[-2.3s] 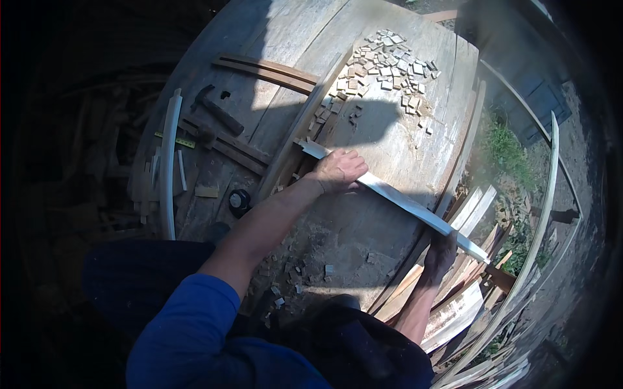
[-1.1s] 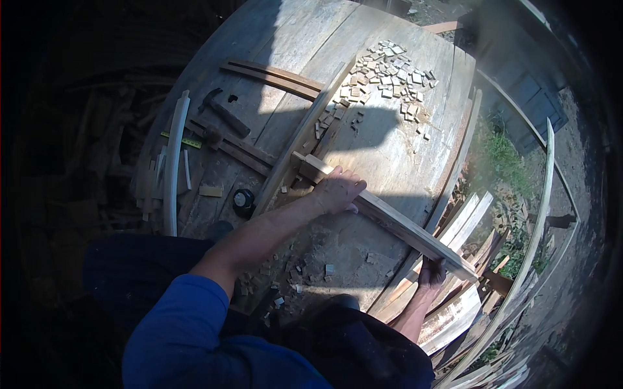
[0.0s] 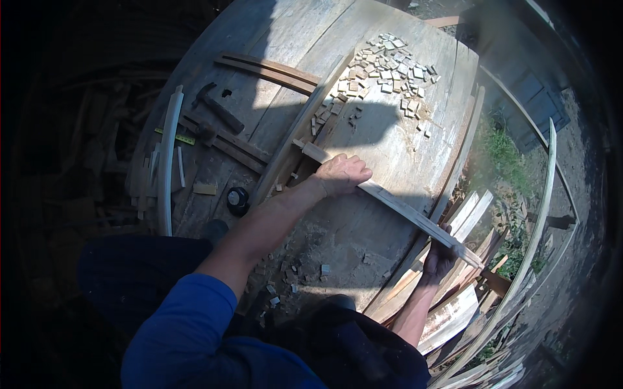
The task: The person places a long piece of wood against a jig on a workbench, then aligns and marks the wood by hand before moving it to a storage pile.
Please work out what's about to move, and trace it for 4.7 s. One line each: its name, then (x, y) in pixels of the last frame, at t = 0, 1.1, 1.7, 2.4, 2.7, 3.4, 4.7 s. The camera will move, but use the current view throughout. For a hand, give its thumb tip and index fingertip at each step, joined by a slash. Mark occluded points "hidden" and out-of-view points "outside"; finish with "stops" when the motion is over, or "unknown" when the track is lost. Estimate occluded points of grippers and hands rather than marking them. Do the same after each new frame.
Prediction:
short wooden plank with tenon ends: (391, 201) (377, 244) (241, 120) (162, 152) stops
long pale wooden plank: (463, 230) (463, 230) (463, 230) (463, 230) (463, 230) (425, 261) (447, 253)
left hand: (355, 184)/(360, 176) (349, 238)/(356, 223) (211, 178)/(200, 153) (174, 169)/(167, 170) (174, 154)/(169, 154) (143, 138)/(151, 133) (159, 266)/(180, 266)
right hand: (456, 248)/(454, 235) (453, 276)/(450, 260) (426, 265)/(426, 232) (345, 301)/(347, 293) (360, 311)/(366, 304) (386, 304)/(400, 310) (410, 300)/(410, 299)

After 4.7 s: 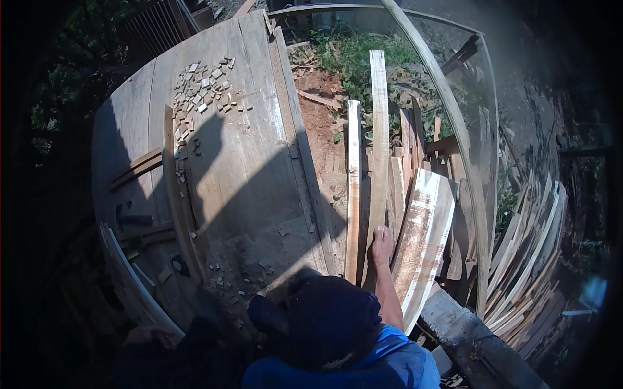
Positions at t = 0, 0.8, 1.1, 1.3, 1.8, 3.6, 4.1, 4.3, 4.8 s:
long pale wooden plank: (380, 165) (287, 41) (168, 202) (211, 225) (288, 216) (285, 171) (283, 162) (284, 156) (288, 179)
right hand: (378, 228)/(380, 228) (292, 128)/(304, 66) (375, 216)/(357, 162) (389, 205)/(375, 180) (406, 213)/(393, 196) (417, 136)/(411, 139) (418, 128)/(410, 131) (418, 124)/(410, 127) (427, 136)/(420, 138)

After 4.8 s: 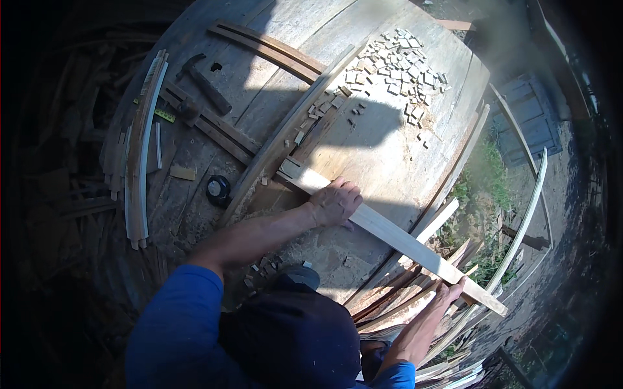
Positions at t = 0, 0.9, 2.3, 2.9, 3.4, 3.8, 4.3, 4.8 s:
long pale wooden plank: (397, 237) (388, 235) (399, 221) (383, 234) (386, 226) (387, 223) (390, 218) (395, 210)
left hand: (350, 225)/(353, 201) (342, 222)/(345, 191) (354, 202)/(358, 178) (333, 210)/(336, 187) (335, 192)/(338, 179) (337, 187)/(341, 174) (341, 182)/(348, 168) (350, 193)/(354, 159)
right hand: (468, 276)/(462, 270) (458, 272)/(448, 275) (468, 261)/(457, 265) (452, 273)/(447, 270) (456, 268)/(449, 267) (458, 265)/(452, 260) (459, 262)/(454, 256) (463, 254)/(456, 253)

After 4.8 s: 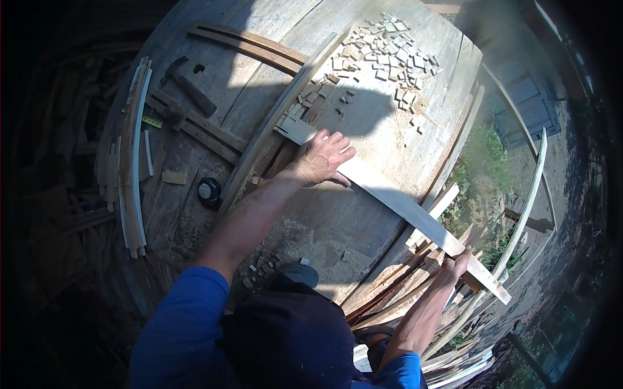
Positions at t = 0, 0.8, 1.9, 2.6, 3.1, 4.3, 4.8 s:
long pale wooden plank: (397, 201) (403, 212) (386, 239) (387, 247) (380, 240) (388, 216) (394, 207)
left hand: (348, 186)/(350, 151) (359, 207)/(358, 172) (337, 238)/(329, 217) (262, 235)/(259, 229) (332, 231)/(348, 200) (340, 191)/(335, 172) (347, 186)/(346, 159)
right hand: (470, 245)/(463, 244) (477, 259)/(473, 254) (459, 279)/(457, 279) (457, 283)/(454, 281) (453, 276)/(449, 269) (462, 268)/(456, 266) (467, 261)/(461, 257)

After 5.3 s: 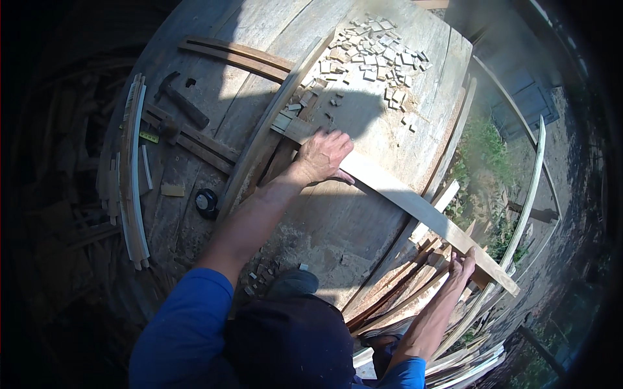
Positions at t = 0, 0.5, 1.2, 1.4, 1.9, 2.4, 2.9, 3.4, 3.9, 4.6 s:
long pale wooden plank: (401, 194) (396, 233) (393, 222) (395, 219) (402, 210) (388, 240) (392, 225) (395, 215) (402, 204) (391, 221)
left hand: (351, 183)/(346, 148) (348, 208)/(349, 192) (337, 191)/(339, 185) (339, 187)/(339, 182) (343, 177)/(347, 169) (332, 229)/(334, 203) (342, 202)/(340, 193) (346, 188)/(344, 185) (351, 178)/(352, 172) (333, 193)/(333, 188)
right hand: (476, 247)/(470, 244) (486, 272)/(477, 261) (475, 267)/(465, 262) (476, 265)/(465, 260) (479, 260)/(468, 250) (471, 278)/(461, 268) (473, 275)/(466, 264) (481, 273)/(467, 257) (484, 268)/(472, 251) (478, 268)/(471, 261)

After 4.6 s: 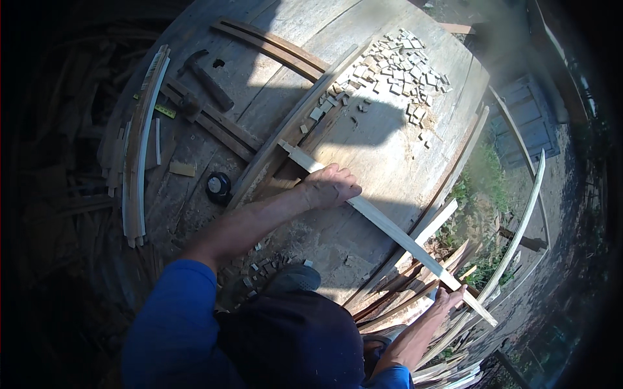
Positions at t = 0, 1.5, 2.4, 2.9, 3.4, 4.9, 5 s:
long pale wooden plank: (392, 230) (388, 242) (384, 231) (391, 225) (391, 222) (527, 313) (531, 308)
left hand: (346, 195)/(346, 190) (340, 220)/(346, 205) (343, 197)/(342, 193) (350, 191)/(350, 188) (350, 187)/(351, 184) (422, 321)/(440, 299) (427, 316)/(445, 296)
right hand: (467, 284)/(461, 277) (463, 291)/(459, 281) (458, 308)/(454, 288) (465, 300)/(457, 284) (467, 297)/(459, 275) unknown

